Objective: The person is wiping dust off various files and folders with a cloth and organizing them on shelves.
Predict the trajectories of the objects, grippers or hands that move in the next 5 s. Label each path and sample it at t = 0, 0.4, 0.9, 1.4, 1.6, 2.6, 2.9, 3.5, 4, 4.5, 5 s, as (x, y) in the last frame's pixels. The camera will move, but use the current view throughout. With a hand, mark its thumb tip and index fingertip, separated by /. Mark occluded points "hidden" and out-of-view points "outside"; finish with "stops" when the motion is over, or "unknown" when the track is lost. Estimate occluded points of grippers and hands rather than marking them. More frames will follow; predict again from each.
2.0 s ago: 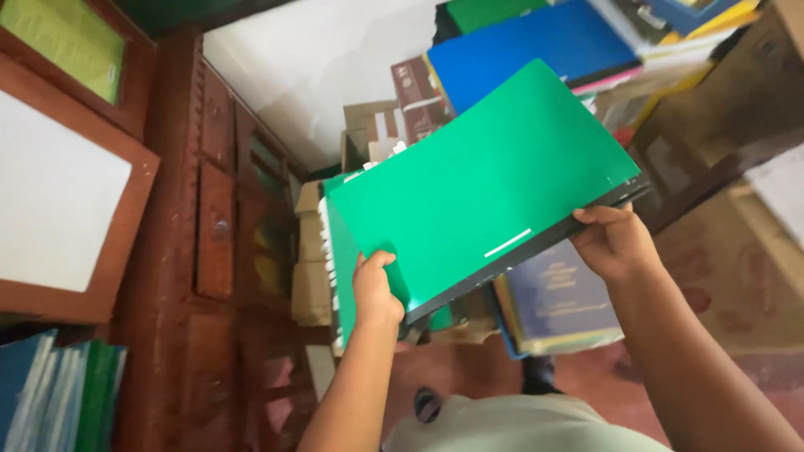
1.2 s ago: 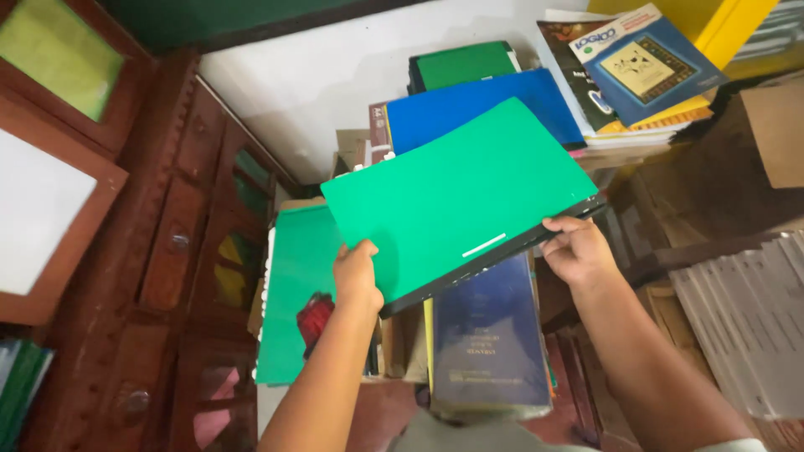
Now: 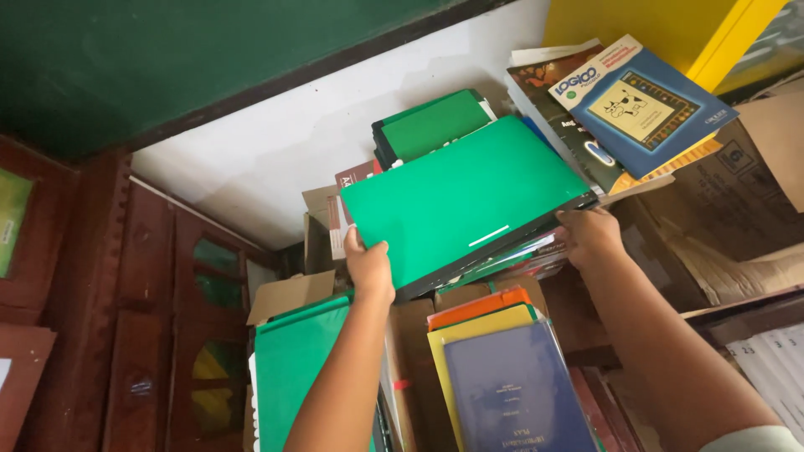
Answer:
green folder with black spine: (467, 205) (480, 191) (477, 161) stops
dark red plaid cloth: outside outside outside outside outside outside (319, 398) outside (294, 440) (314, 379) (284, 326)
left hand: (389, 246)/(356, 224) (389, 235)/(367, 215) (368, 256)/(358, 243) (349, 435)/(339, 402) outside outside outside outside outside outside outside
right hand: (557, 223)/(565, 211) (559, 199)/(607, 180) (568, 250)/(596, 216) (479, 357)/(469, 340) (448, 376)/(437, 363) outside (294, 438)/(293, 400) outside outside/(269, 449) (291, 411)/(292, 376) (253, 360)/(261, 322)

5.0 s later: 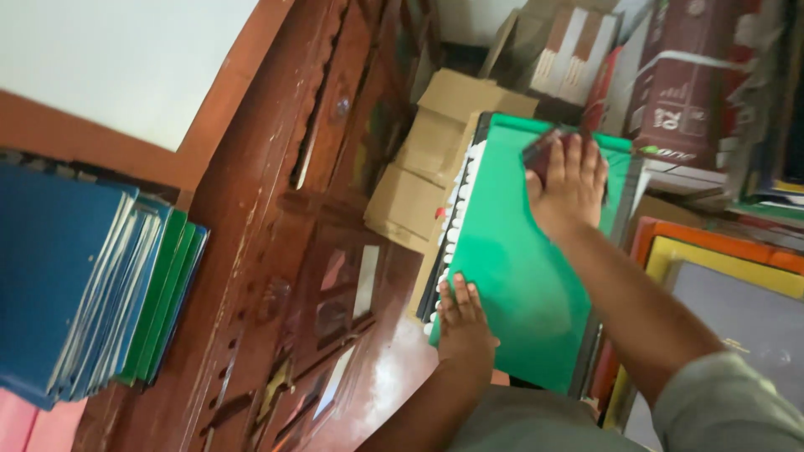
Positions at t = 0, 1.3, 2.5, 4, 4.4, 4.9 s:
dark red plaid cloth: (562, 161) (601, 234) (471, 266) (571, 331) (664, 364) (699, 412)
left hand: (493, 336)/(468, 287) (475, 320)/(463, 279) (484, 349)/(460, 298) (496, 361)/(475, 306) (492, 359)/(473, 303) (490, 355)/(472, 301)
right hand: (530, 178)/(561, 141) (577, 258)/(599, 223) (471, 282)/(458, 254) (550, 355)/(573, 325) (676, 361)/(677, 347) (681, 380)/(697, 379)

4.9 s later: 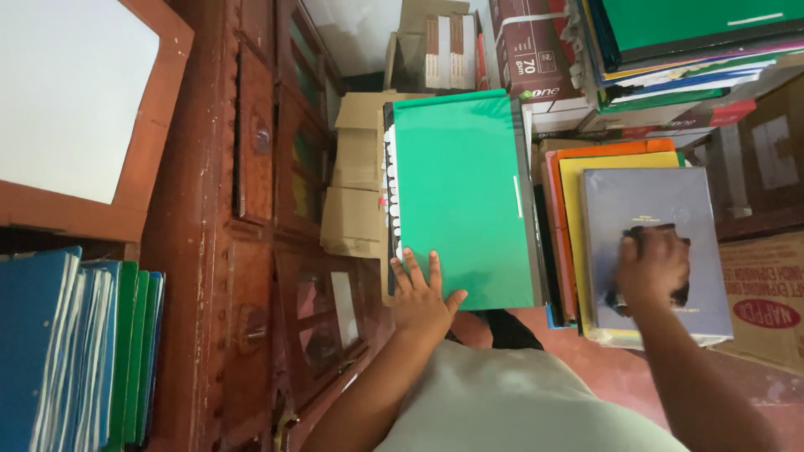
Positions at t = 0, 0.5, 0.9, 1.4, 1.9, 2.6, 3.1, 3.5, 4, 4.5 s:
green folder with black spine and white tabs: (462, 198) (462, 198) (462, 198) (469, 208) (445, 225) (420, 255) (450, 264) (461, 265) (489, 262) (570, 220)
left hand: (464, 291)/(430, 253) (453, 288)/(434, 255) (443, 290)/(433, 260) (424, 285)/(425, 264) (336, 305)/(367, 303) (359, 304)/(332, 297) (379, 300)/(347, 281) (383, 286)/(356, 275) (404, 274)/(377, 253) (483, 233)/(452, 211)
right hand: (624, 247)/(635, 241) (543, 240)/(539, 245) (542, 238)/(545, 240) (518, 241)/(529, 236) (483, 268)/(480, 270) (506, 221)/(505, 231) (571, 218)/(562, 229) (571, 262)/(581, 246) (582, 258)/(589, 249) (688, 223)/(693, 214)

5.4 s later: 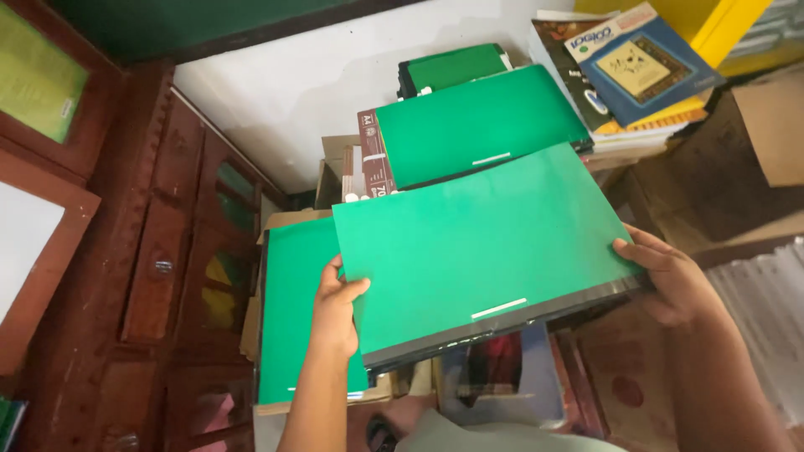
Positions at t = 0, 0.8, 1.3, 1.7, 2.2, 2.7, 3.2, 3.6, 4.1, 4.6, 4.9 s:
green folder with black spine and white tabs: (484, 254) (481, 176) (465, 148) (479, 150) (485, 135) stops
dark red plaid cloth: (491, 364) (491, 364) (491, 364) (491, 364) (491, 364) (491, 364) (491, 364) (491, 364) (484, 339) (464, 336) (415, 341)
left hand: (365, 288)/(351, 253) (399, 210)/(385, 189) (380, 177)/(359, 155) (403, 177)/(384, 164) (425, 161)/(404, 139) (467, 179)/(458, 150) (479, 279)/(483, 247) (466, 327)/(463, 296) (452, 340)/(443, 310) (348, 332)/(326, 312) (292, 358)/(269, 339)
right hand: (626, 249)/(606, 228) (596, 180)/(595, 175) (570, 146)/(583, 145) (567, 165)/(580, 148) (537, 164)/(546, 140) (529, 160)/(547, 134) (497, 270)/(495, 237) (491, 367)/(472, 334) (481, 348)/(471, 337) (457, 332)/(460, 326) (406, 343)/(413, 337)

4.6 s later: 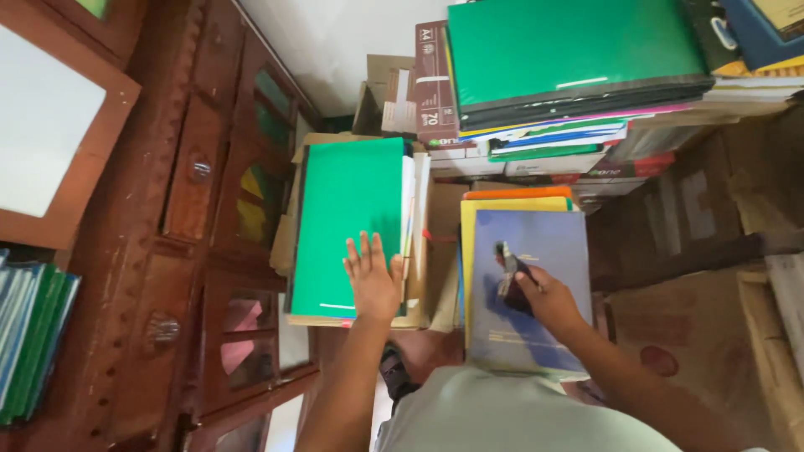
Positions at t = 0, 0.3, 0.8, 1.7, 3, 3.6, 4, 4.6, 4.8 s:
dark red plaid cloth: (515, 281) (464, 280) (356, 309) (374, 307) (323, 262) (297, 212) (323, 162) (322, 224) (341, 272)
left hand: (398, 260)/(376, 237) (334, 279)/(312, 258) (317, 316)/(299, 276) (326, 321)/(305, 276) (314, 319)/(260, 277) (309, 311)/(273, 277) (308, 313)/(272, 277) stops
right hand: (514, 275)/(515, 270) (463, 277)/(467, 273) (354, 328)/(342, 302) (353, 325)/(362, 292) (313, 290)/(295, 261) (284, 235)/(278, 206) (306, 176)/(311, 151) (309, 249)/(294, 223) (332, 299)/(313, 276)

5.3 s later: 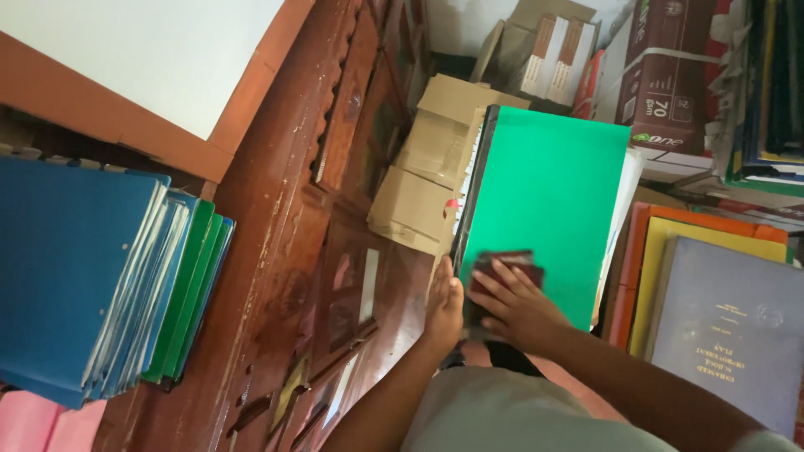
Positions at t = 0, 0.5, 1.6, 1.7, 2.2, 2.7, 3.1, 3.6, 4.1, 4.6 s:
green folder with white papers: (543, 220) (543, 220) (543, 220) (543, 220) (543, 220) (543, 220) (548, 226) (521, 246) (500, 249) (500, 246)
dark red plaid cloth: (504, 286) (515, 284) (492, 165) (507, 146) (582, 178) (566, 274) (587, 295) (584, 303) (597, 243) (595, 247)
left hand: (457, 281)/(449, 259) (461, 282)/(450, 260) (475, 288)/(449, 256) (474, 289)/(448, 256) (472, 287)/(443, 252) (470, 282)/(442, 247) (494, 265)/(463, 255) (484, 292)/(462, 283) (456, 288)/(436, 279) (434, 270)/(431, 272)
right hand: (484, 325)/(473, 295) (479, 305)/(491, 297) (463, 193)/(465, 167) (476, 170)/(481, 144) (537, 196)/(552, 165) (519, 298)/(527, 265) (555, 303)/(572, 277) (578, 312)/(579, 286) (564, 252)/(577, 237) (553, 301)/(549, 267)

